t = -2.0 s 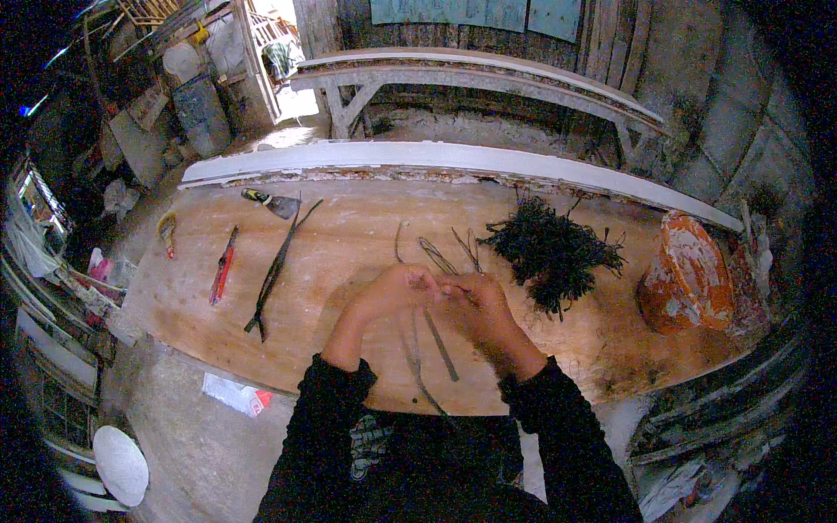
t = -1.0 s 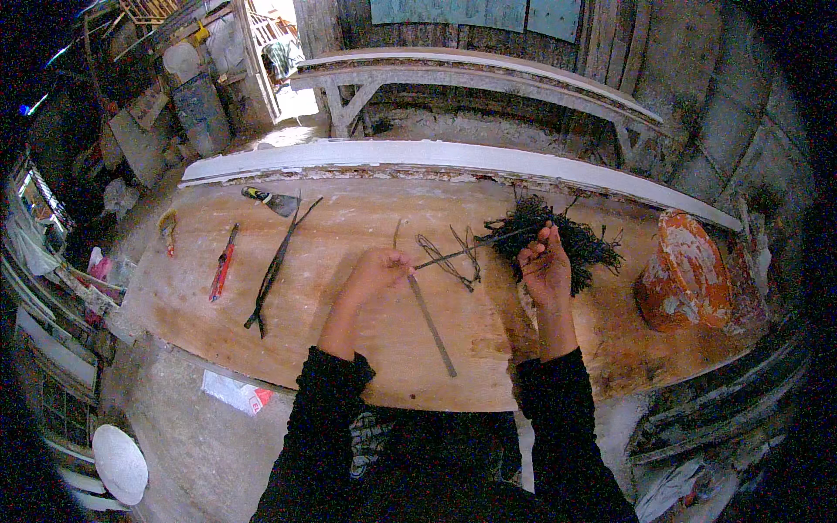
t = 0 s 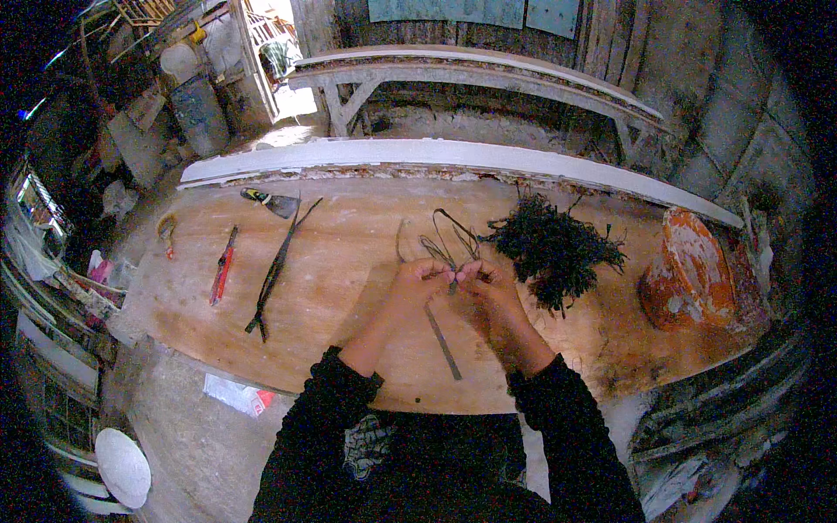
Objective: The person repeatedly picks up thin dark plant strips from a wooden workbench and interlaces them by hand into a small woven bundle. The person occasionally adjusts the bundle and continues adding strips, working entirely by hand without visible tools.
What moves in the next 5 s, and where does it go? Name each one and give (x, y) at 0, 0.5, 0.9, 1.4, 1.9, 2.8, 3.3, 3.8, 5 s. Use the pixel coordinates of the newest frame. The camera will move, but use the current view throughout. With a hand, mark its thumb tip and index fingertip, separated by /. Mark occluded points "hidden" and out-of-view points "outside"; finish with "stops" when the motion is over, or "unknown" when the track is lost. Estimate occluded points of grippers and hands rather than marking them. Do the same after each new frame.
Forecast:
thin dark strip: (442, 213) (443, 212) (466, 275) (487, 281) (483, 269) (438, 237) (423, 230) (452, 233) (458, 300)
left hand: (452, 276)/(451, 278) (455, 283)/(455, 277) (456, 298)/(457, 290) (456, 319)/(457, 312) (457, 298)/(456, 293) (444, 272)/(447, 269) (442, 265)/(438, 268) (451, 272)/(444, 270) (454, 288)/(452, 275)
right hand: (461, 275)/(465, 275) (463, 277)/(465, 276) (465, 267)/(469, 269) (520, 237)/(518, 245) (513, 238)/(512, 244) (464, 285)/(458, 279) (459, 279)/(460, 279) (464, 275)/(466, 272) (466, 272)/(468, 276)

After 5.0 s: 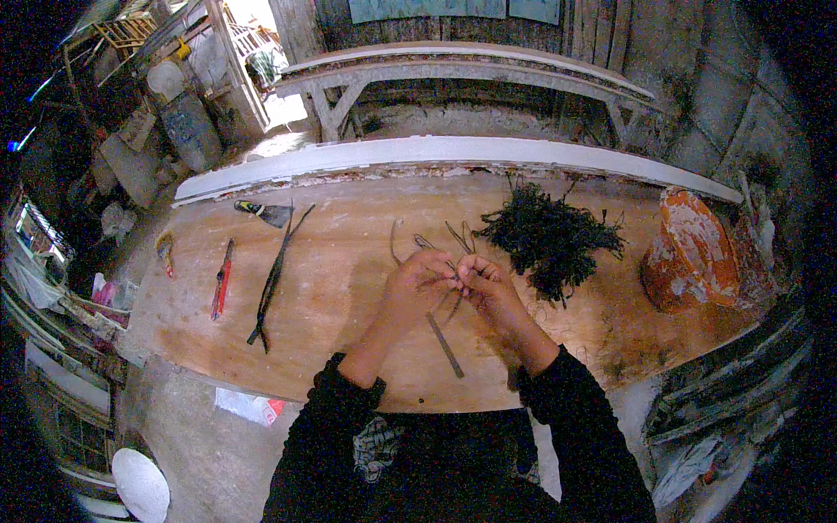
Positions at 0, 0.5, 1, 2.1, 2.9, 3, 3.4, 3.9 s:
thin dark strip: (455, 298) (449, 289) (448, 281) (451, 302) (451, 308) (452, 308) (448, 311) (457, 265)
left hand: (450, 286)/(447, 274) (450, 282)/(435, 250) (449, 282)/(433, 245) (449, 280)/(449, 269) (444, 278)/(445, 275) (442, 275)/(441, 274) (431, 263)/(429, 264) (455, 284)/(450, 268)
right hand: (461, 270)/(463, 273) (457, 275)/(456, 274) (455, 279)/(456, 271) (464, 274)/(460, 273) (452, 282)/(452, 275) (451, 282)/(454, 276) (449, 288)/(457, 273) (476, 256)/(480, 249)

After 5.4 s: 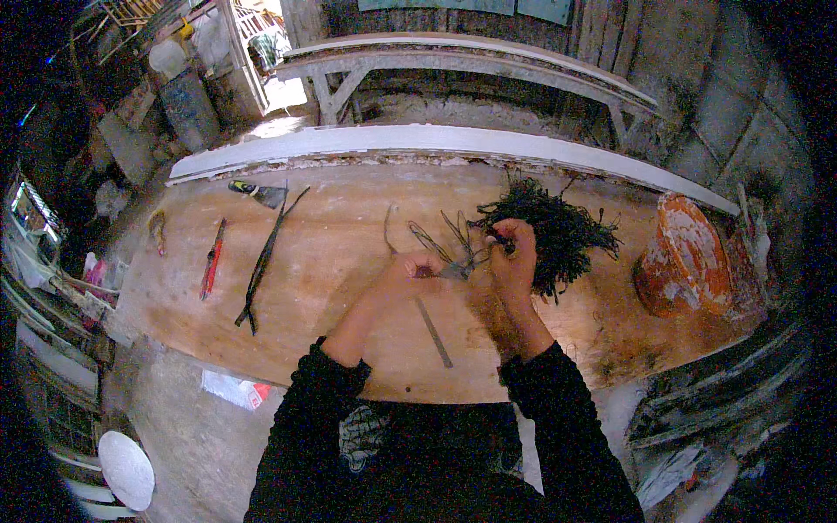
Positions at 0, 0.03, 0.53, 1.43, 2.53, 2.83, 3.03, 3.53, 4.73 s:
thin dark strip: (458, 268) (461, 261) (410, 254) (463, 268) (447, 257) (451, 260) (433, 250) (426, 255) (426, 260)
left hand: (446, 285)/(440, 277) (448, 282)/(441, 274) (390, 231)/(391, 231) (446, 301)/(441, 294) (432, 276)/(434, 271) (435, 279)/(433, 275) (407, 239)/(406, 237) (413, 252)/(412, 246) (412, 243)/(411, 241)
right hand: (495, 241)/(499, 230) (501, 237)/(505, 226) (445, 275)/(435, 279) (477, 242)/(475, 234) (462, 251)/(465, 252) (476, 236)/(479, 230) (463, 261)/(461, 259) (444, 274)/(447, 276) (439, 284)/(446, 280)

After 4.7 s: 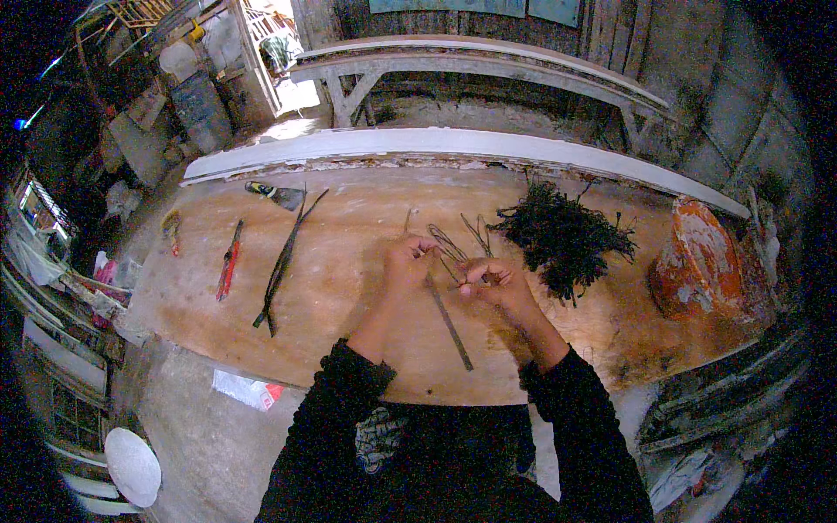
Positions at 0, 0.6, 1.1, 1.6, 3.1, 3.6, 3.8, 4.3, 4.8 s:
thin dark strip: (450, 267) (499, 277) (453, 254) (450, 260) (450, 255) (480, 292) (462, 287) (465, 239) (476, 257)
left hand: (435, 249)/(434, 247) (497, 312)/(493, 312) (419, 238)/(418, 240) (436, 246)/(438, 244) (431, 244)/(434, 245) (465, 309)/(465, 311) (450, 306)/(449, 307) (446, 243)/(439, 238) (459, 248)/(462, 252)
right hand: (463, 291)/(470, 287) (501, 243)/(506, 246) (481, 267)/(481, 263) (468, 274)/(471, 276) (470, 276)/(475, 274) (478, 255)/(484, 256) (474, 261)/(482, 260) (475, 258)/(481, 259) (491, 245)/(492, 242)

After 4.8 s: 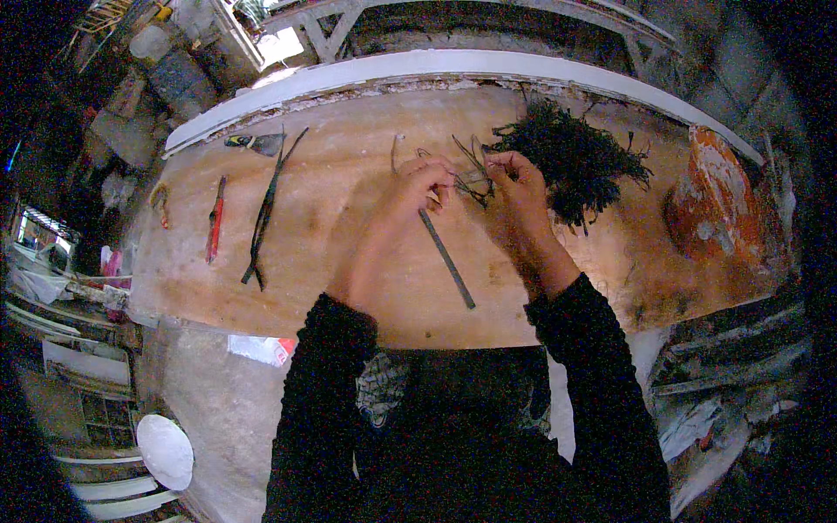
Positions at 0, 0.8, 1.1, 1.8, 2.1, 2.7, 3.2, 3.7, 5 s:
thin dark strip: (471, 180) (438, 173) (447, 177) (446, 174) (438, 176) (438, 186) (421, 183) (463, 152) (452, 161)
flat dark strip: (432, 231) (432, 231) (432, 231) (432, 231) (432, 231) (432, 231) (432, 231) (432, 231) (387, 185)
left hand: (450, 171)/(454, 176) (411, 160)/(408, 160) (424, 169)/(425, 170) (415, 158)/(415, 162) (411, 157)/(412, 159) (403, 150)/(407, 152) (394, 148)/(396, 153) (402, 168)/(390, 176) (343, 141)/(348, 149)
right hand: (488, 167)/(489, 164) (478, 183)/(470, 186) (474, 198)/(472, 194) (516, 155)/(496, 161) (472, 175)/(476, 151) (457, 207)/(453, 198) (447, 214)/(449, 221) (478, 190)/(484, 188) (456, 209)/(455, 206)

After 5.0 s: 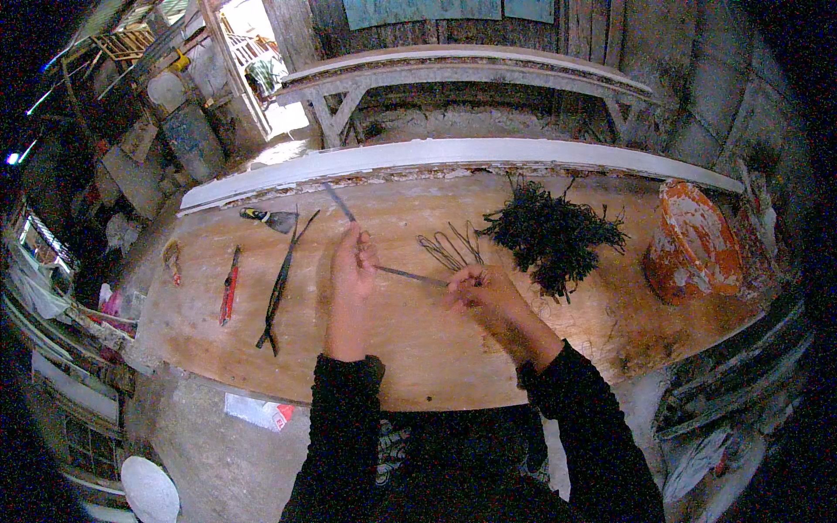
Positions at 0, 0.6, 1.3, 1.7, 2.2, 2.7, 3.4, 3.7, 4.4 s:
flat dark strip: (396, 272) (447, 276) (465, 271) (472, 267) (473, 263) (460, 241) (437, 224) (434, 230) (424, 235)
left hand: (353, 227)/(357, 234) (434, 253)/(429, 259) (455, 269)/(454, 273) (458, 275)/(457, 280) (453, 266)/(454, 270) (442, 261)/(453, 270) (445, 257)/(449, 261) (445, 258)/(448, 258) (450, 261)/(443, 257)
right hand: (452, 289)/(451, 286) (500, 241)/(500, 243) (494, 245)/(498, 249) (496, 242)/(499, 247) (502, 239)/(500, 231) (499, 244)/(501, 235) (460, 279)/(457, 269) (460, 277)/(459, 271) (464, 270)/(460, 264)

